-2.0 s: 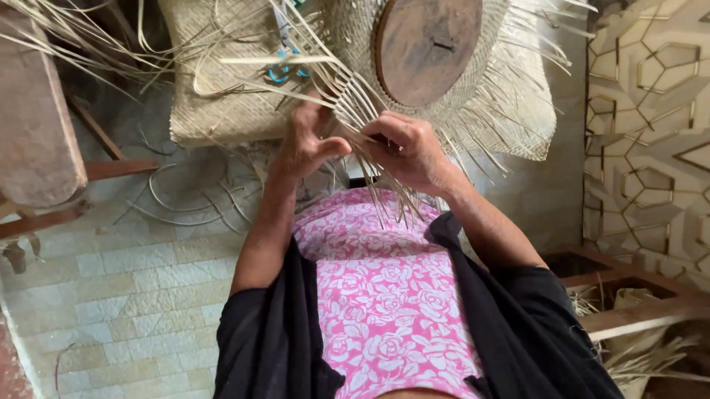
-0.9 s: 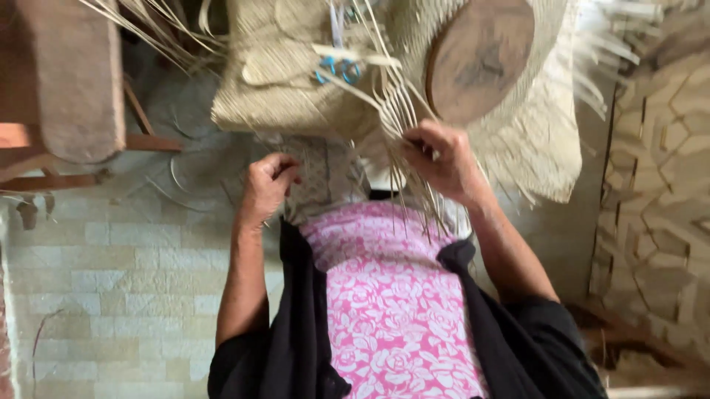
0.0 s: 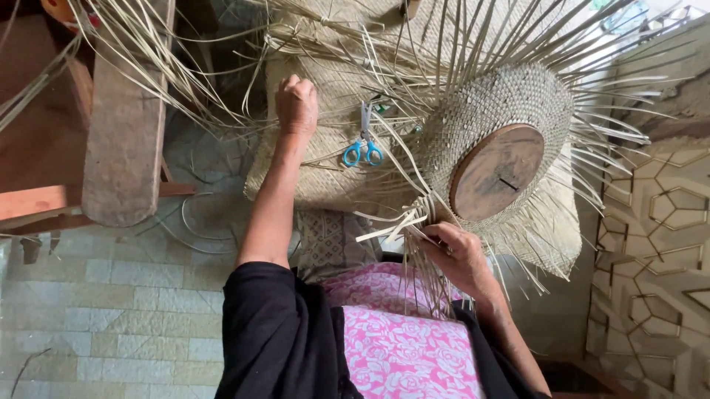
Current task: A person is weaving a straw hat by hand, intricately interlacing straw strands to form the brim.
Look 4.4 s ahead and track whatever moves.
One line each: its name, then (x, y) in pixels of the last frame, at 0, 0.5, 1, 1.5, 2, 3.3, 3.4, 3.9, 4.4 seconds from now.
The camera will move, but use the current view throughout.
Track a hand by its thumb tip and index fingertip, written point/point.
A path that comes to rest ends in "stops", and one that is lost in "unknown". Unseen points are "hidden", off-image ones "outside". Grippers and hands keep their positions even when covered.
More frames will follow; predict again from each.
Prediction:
long thin straw strand: (322, 111) (324, 123) (306, 127) (306, 190) (339, 235) (427, 300) (427, 287) (473, 269) (445, 270)
left hand: (312, 89)/(311, 91) (319, 99)/(311, 99) (274, 100)/(273, 104) (300, 256)/(294, 256) (306, 222)/(341, 252) (416, 271)/(426, 276) (396, 247)/(403, 249) (312, 203)/(319, 209) (401, 271)/(405, 280)
right hand: (419, 243)/(418, 236) (420, 240)/(420, 232) (420, 241)/(423, 235) (369, 284)/(336, 256) (335, 279)/(326, 278) (441, 306)/(451, 325) (456, 314)/(459, 330) (618, 350)/(627, 353) (479, 285)/(515, 275)

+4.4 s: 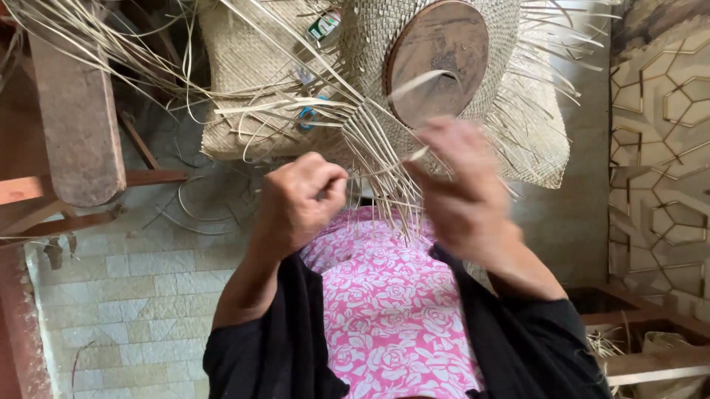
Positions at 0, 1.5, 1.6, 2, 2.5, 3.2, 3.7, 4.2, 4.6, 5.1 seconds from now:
long thin straw strand: (383, 168) (372, 172) (375, 179) (386, 174) (347, 157) (337, 130) (343, 122) (347, 115) (349, 116) (385, 82)
left hand: (338, 178)/(342, 185) (377, 175)/(358, 185) (381, 179)/(362, 191) (287, 229)/(286, 237) (329, 153)/(329, 166) (321, 136)/(304, 133) (340, 126)/(330, 129) (327, 125)/(332, 128) (345, 128)/(344, 131) (342, 125)/(340, 128)
right hand: (408, 169)/(427, 138) (371, 177)/(367, 180) (372, 179)/(371, 184) (498, 130)/(488, 126) (358, 154)/(350, 141) (355, 128)/(361, 138) (349, 131)/(357, 141) (346, 114)/(359, 119) (349, 113)/(362, 119) (396, 100)/(397, 102)

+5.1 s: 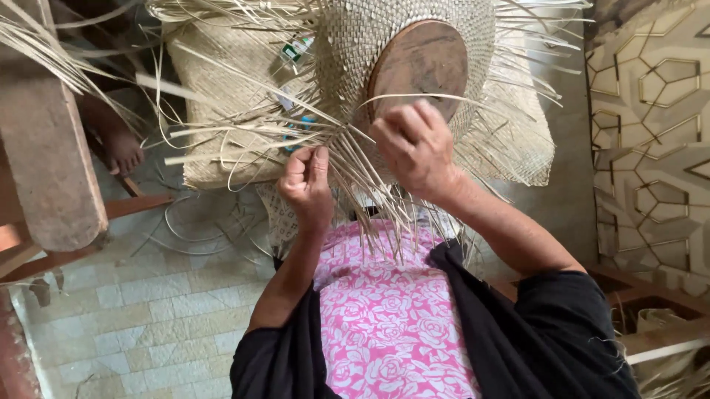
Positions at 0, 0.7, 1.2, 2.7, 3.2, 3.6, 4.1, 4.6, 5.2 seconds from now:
long thin straw strand: (366, 103) (374, 87) (371, 90) (374, 91) (372, 89) (372, 91) (373, 91) (378, 87) (374, 92)
left hand: (325, 150)/(324, 153) (319, 155)/(322, 145) (329, 148)/(329, 155) (335, 145)/(334, 144) (333, 142)/(332, 155) (335, 140)/(333, 154) (333, 138)/(325, 162) (310, 147)/(317, 144) (339, 135)/(338, 149)
right hand: (378, 125)/(379, 126) (326, 162)/(323, 156) (328, 164)/(326, 155) (322, 152)/(337, 143) (323, 145)/(333, 143) (328, 149)/(337, 149) (329, 146)/(333, 150) (318, 136)/(333, 138) (343, 151)/(338, 151)

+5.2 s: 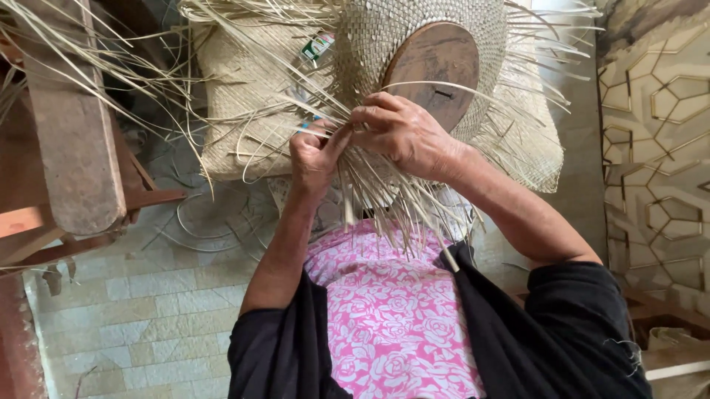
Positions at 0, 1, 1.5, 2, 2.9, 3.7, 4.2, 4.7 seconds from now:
long thin straw strand: (386, 86) (385, 89) (418, 83) (390, 89) (390, 90) (446, 120) (371, 144) (415, 181)
left hand: (351, 128)/(349, 143) (358, 120)/(351, 141) (350, 126)/(351, 126) (360, 120)/(358, 120) (363, 115)/(360, 120) (354, 115)/(347, 118) (354, 111)/(347, 116) (359, 118)/(351, 126)
right hand: (354, 141)/(349, 141) (351, 137)/(352, 135) (345, 122)/(353, 120) (365, 124)/(354, 129) (368, 133)/(369, 134) (373, 117)/(379, 123) (377, 143)/(377, 142) (426, 190)/(418, 193)

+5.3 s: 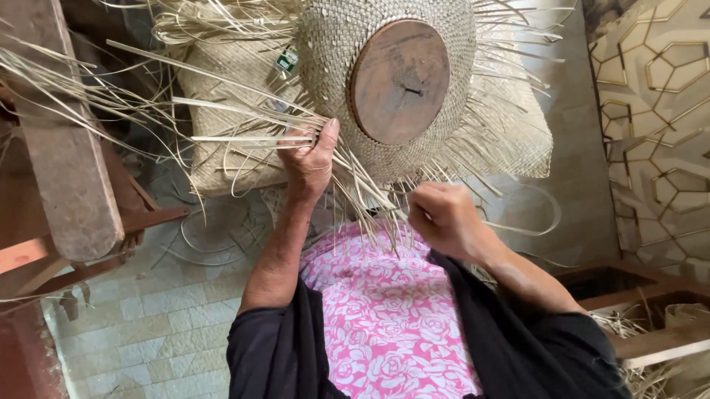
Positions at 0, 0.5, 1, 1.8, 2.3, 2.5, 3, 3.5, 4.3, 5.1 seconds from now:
long thin straw strand: (488, 225) (507, 202) (353, 192) (329, 165) (318, 166) (310, 160) (293, 153) (308, 151) (328, 129) (324, 128)
left hand: (335, 122)/(330, 132) (336, 121)/(331, 128) (340, 123)/(325, 126) (327, 166)/(323, 175) (210, 191)/(231, 214) (238, 191)/(256, 207) (254, 161)/(255, 171) (307, 157)/(298, 162) (312, 151)/(313, 149) (314, 152)/(313, 150)
right hand: (417, 203)/(421, 216) (433, 203)/(433, 219) (361, 195)/(356, 202) (331, 168)/(322, 162) (417, 130)/(413, 133) (444, 111)/(440, 98) (335, 156)/(333, 153) (325, 154)/(330, 162) (374, 42)/(380, 53) (308, 148)/(306, 143)

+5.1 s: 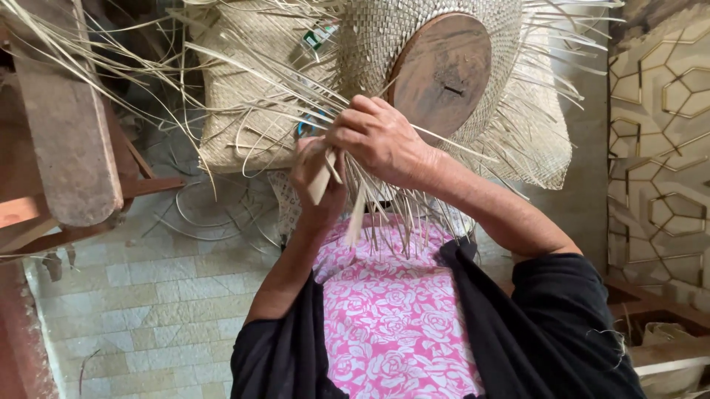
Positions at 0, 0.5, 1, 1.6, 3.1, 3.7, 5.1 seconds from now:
long thin straw strand: (355, 122) (356, 120) (357, 118) (358, 111) (372, 114) (373, 114) (379, 113)
left hand: (340, 144)/(339, 143) (338, 141)/(339, 146) (344, 132)/(346, 139) (351, 134)/(346, 134) (348, 122)/(337, 138) (359, 121)/(350, 133) (364, 126)/(344, 131)
right hand: (339, 141)/(335, 135) (338, 145)/(340, 143) (354, 154)/(350, 150) (343, 135)/(339, 129) (357, 141)/(363, 136) (371, 158)/(367, 149) (407, 200)/(406, 207)

